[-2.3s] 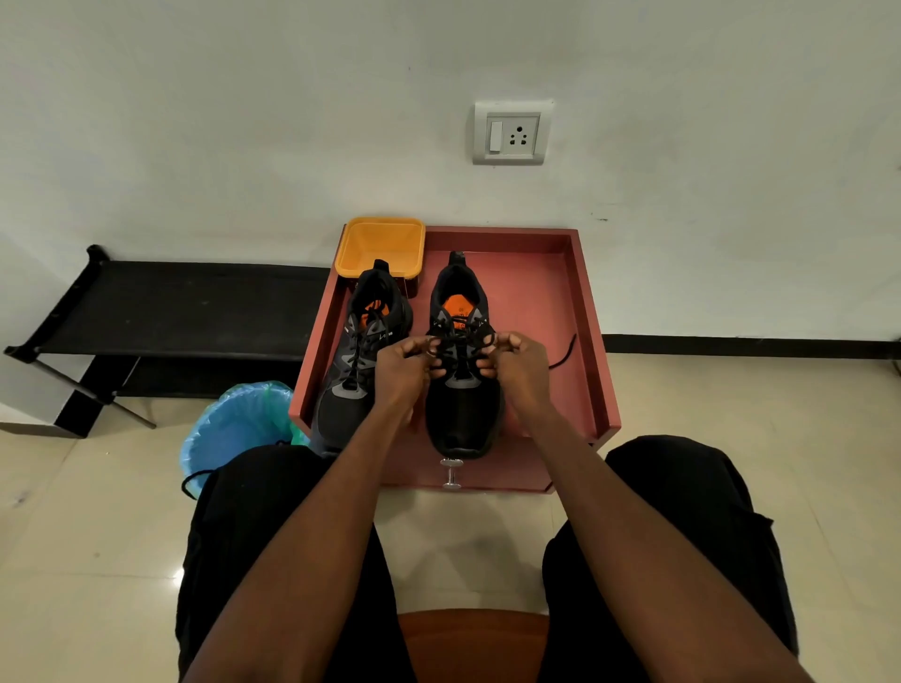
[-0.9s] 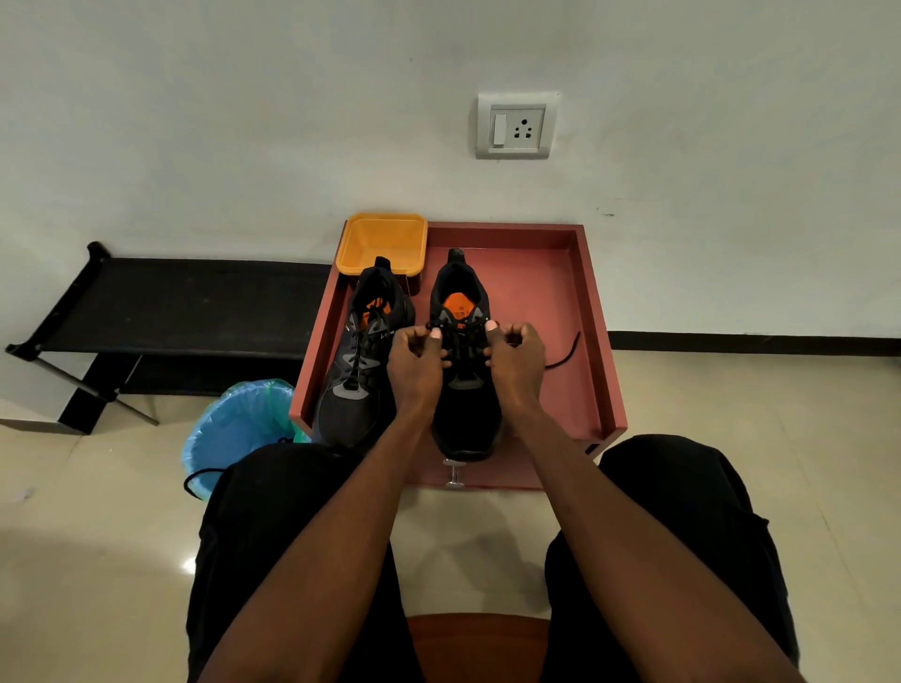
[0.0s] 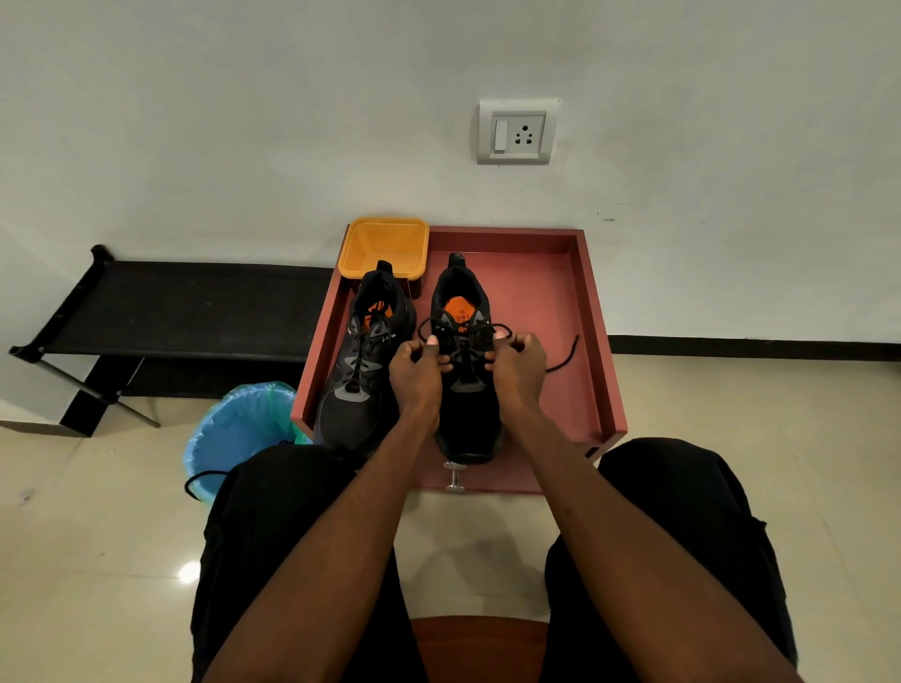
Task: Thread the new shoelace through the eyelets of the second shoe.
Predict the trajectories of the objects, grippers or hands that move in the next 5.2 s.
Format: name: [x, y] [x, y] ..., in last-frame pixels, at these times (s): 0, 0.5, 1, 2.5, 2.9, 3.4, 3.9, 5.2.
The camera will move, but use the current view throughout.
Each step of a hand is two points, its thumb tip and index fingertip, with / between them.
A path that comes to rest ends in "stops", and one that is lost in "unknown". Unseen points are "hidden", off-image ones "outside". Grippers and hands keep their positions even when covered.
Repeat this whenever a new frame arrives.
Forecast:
left hand: [434, 339]/[437, 349] [431, 344]/[436, 352] [440, 354]/[446, 342] [422, 321]/[427, 333] [432, 328]/[439, 339] [429, 336]/[435, 337] [356, 315]/[357, 304] [432, 325]/[435, 316]
right hand: [498, 339]/[497, 347] [508, 353]/[507, 354] [499, 356]/[486, 345] [504, 327]/[504, 336] [502, 333]/[497, 345] [497, 347]/[488, 338] [580, 323]/[577, 316] [496, 331]/[494, 322]

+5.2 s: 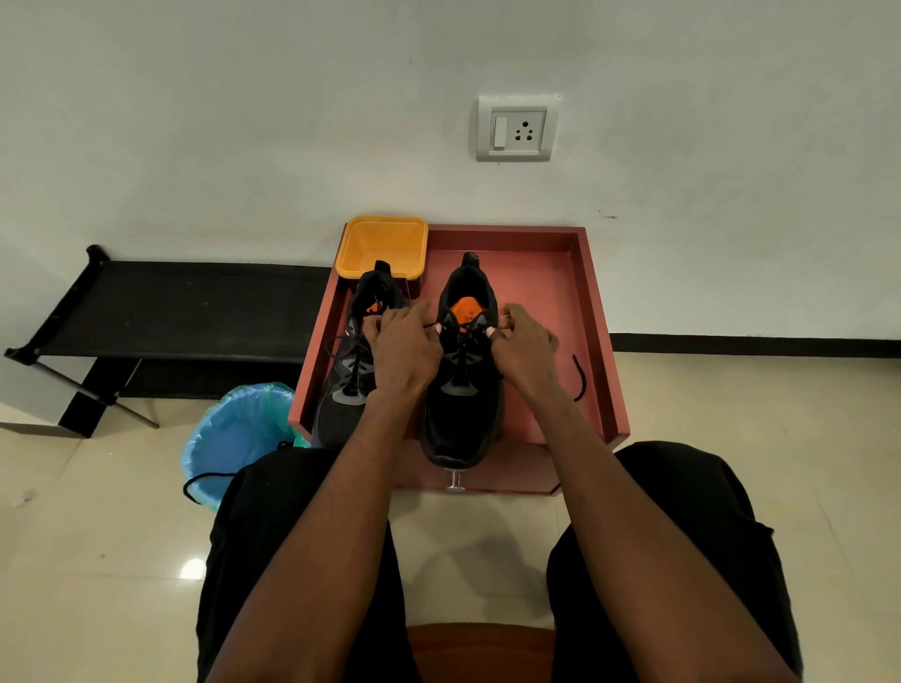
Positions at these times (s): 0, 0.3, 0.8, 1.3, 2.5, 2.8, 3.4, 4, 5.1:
black shoelace: [465, 339] [464, 338] [467, 334] [466, 332] [493, 150] [494, 148] [501, 170] [474, 225] [467, 333]
left hand: [431, 327]/[434, 317] [430, 320]/[431, 340] [421, 318]/[425, 330] [411, 322]/[408, 328] outside outside [383, 72]/[380, 60] [465, 231]/[472, 221] [462, 287]/[464, 300]
right hand: [496, 332]/[494, 324] [501, 328]/[495, 340] [515, 324]/[513, 342] [521, 303]/[522, 308] outside outside [502, 160]/[513, 161] [518, 188]/[518, 182] [489, 279]/[486, 286]

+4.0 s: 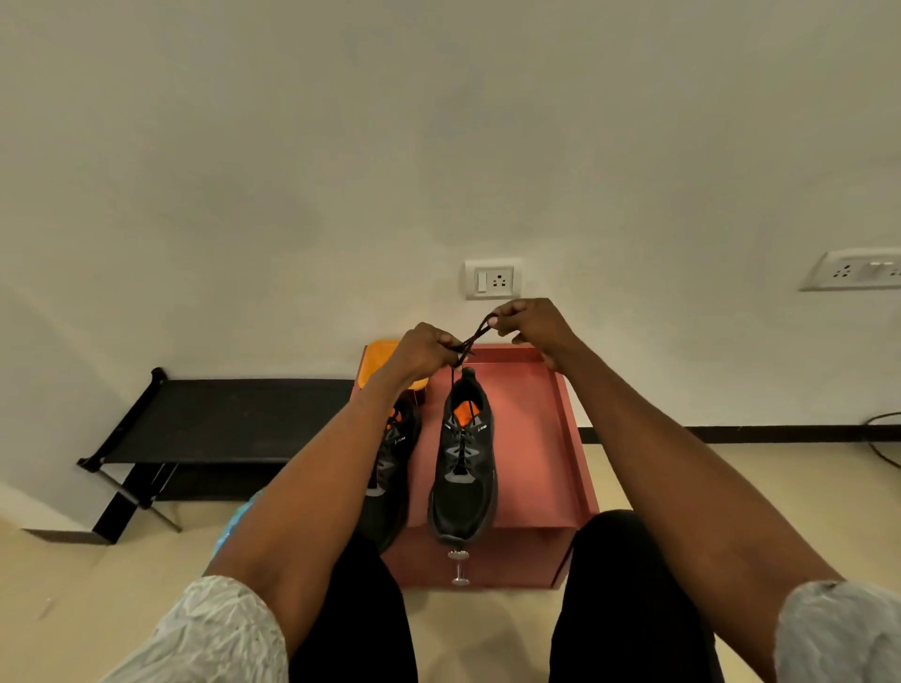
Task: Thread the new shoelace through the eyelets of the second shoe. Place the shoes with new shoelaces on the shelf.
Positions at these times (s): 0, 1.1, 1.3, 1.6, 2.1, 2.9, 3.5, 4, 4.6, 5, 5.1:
black and grey sneaker: [463, 462] [463, 460] [465, 461] [465, 460] [466, 459] [476, 466] [480, 479] [515, 446] [516, 435] [513, 406] [513, 408]
black and grey sneaker: [390, 469] [390, 469] [390, 469] [390, 469] [390, 469] [414, 472] [427, 464] [471, 488] [455, 442] [458, 428] [458, 434]
black shoelace: [463, 358] [464, 433] [465, 434] [465, 438] [465, 451] [476, 454] [485, 464] [514, 441] [517, 428] [512, 395] [512, 396]
left hand: [457, 362]/[462, 354] [458, 397]/[460, 407] [448, 400]/[452, 412] [453, 398]/[456, 405] [432, 396]/[434, 392] [434, 418]/[438, 423] [398, 406]/[400, 399] [452, 476]/[448, 475] [483, 505]/[464, 492] [482, 478]/[461, 485] [480, 478]/[456, 487]
right hand: [492, 333]/[491, 329] [479, 390]/[478, 395] [475, 397]/[473, 396] [479, 399]/[476, 401] [467, 413]/[470, 422] [483, 407]/[474, 380] [478, 419]/[460, 409] [517, 491]/[537, 485] [510, 486]/[520, 472] [501, 459]/[509, 464] [505, 455]/[511, 468]

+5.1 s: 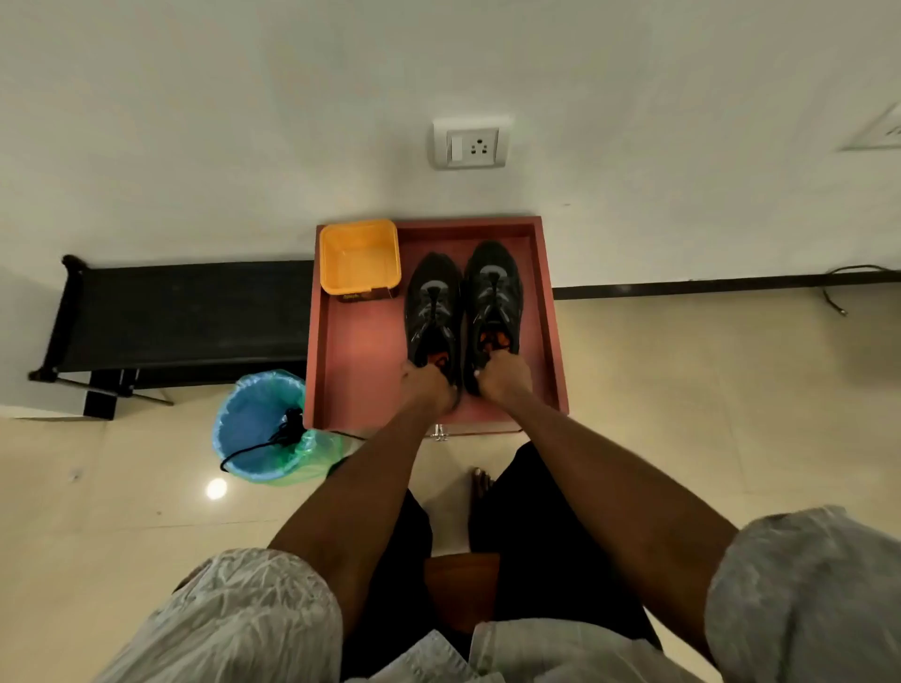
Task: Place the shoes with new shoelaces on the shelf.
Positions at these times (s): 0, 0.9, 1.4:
black and grey sneaker: [493, 310] [250, 366] [162, 314]
black and grey sneaker: [434, 321] [197, 387] [95, 324]
black shoelace: [493, 300] [261, 344] [176, 301]
left hand: [459, 386]/[435, 391] [210, 426]/[207, 436] [95, 381]/[104, 370]
right hand: [484, 370]/[490, 377] [251, 431]/[237, 432] [145, 368]/[172, 361]

